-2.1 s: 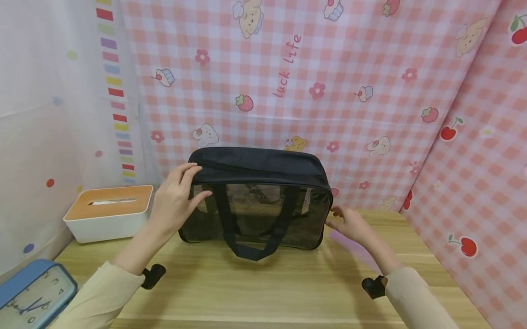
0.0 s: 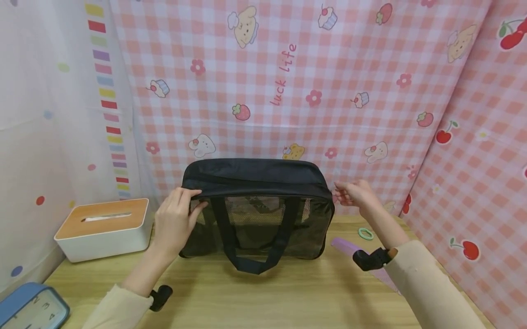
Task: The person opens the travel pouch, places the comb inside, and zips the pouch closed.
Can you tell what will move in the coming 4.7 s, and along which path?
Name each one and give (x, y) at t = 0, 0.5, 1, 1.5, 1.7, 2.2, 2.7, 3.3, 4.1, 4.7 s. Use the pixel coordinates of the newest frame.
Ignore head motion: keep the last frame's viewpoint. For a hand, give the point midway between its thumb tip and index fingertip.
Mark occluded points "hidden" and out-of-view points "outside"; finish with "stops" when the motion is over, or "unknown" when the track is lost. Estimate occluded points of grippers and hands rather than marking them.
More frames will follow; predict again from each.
right hand: (329, 185) (324, 178) (318, 174) (305, 169) (301, 168) (296, 166) (283, 167) (273, 168) (248, 171) (225, 174)

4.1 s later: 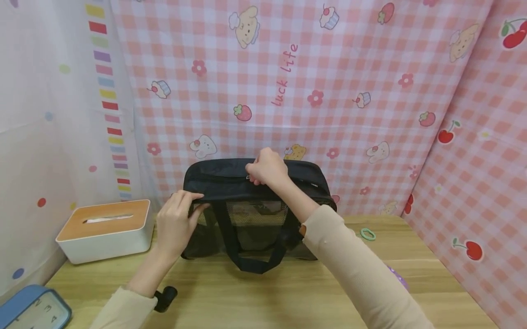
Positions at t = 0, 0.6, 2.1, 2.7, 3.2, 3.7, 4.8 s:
purple comb: (395, 274) (395, 274) (395, 274) (380, 257) (373, 251) (378, 216) (309, 176)
left hand: (208, 199) (207, 198) (206, 201) (228, 181) (234, 183) stops
right hand: (250, 172) (227, 175) (320, 177) unknown

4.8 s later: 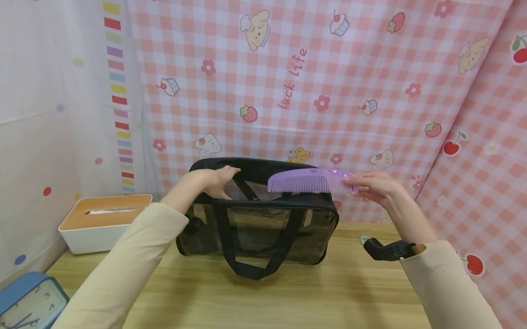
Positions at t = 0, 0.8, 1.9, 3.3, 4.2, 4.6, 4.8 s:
purple comb: (314, 181) (278, 204) (256, 237) stops
left hand: (238, 182) (238, 182) (238, 176) (201, 199) stops
right hand: (340, 180) (299, 188) (283, 182) (216, 188) (214, 185) (218, 184) (220, 184)

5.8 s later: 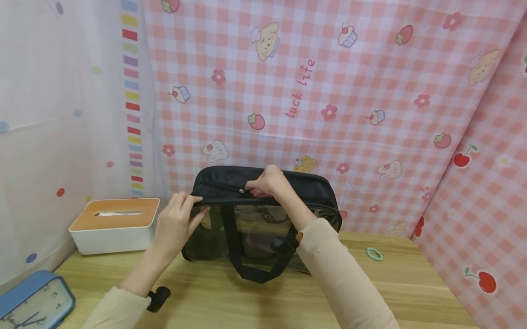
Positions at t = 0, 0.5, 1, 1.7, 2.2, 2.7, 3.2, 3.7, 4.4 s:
right hand: (248, 189) (262, 187) (273, 187) (282, 182) (300, 179) (307, 183) (321, 188) (337, 196) (347, 216)

